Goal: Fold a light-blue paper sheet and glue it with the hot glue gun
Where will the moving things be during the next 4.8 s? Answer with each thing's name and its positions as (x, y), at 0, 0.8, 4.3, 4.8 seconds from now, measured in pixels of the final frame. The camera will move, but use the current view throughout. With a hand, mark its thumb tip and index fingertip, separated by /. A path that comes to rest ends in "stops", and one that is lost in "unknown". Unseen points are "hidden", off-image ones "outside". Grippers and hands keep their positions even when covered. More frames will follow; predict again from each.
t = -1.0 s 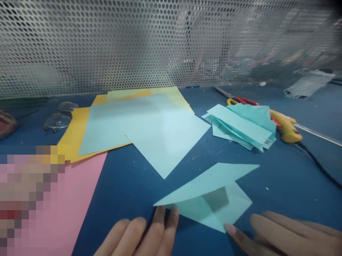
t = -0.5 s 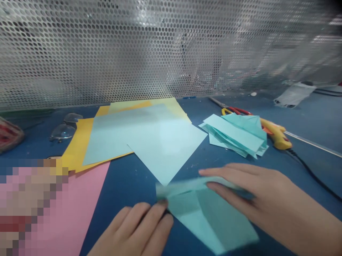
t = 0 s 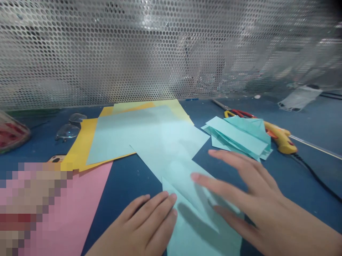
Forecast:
partly folded light-blue paper sheet: (199, 213) (195, 216) (180, 234) (188, 232)
right hand: (222, 198)/(192, 176) (223, 211)/(224, 248) (206, 232)/(183, 229) (227, 225)/(198, 229)

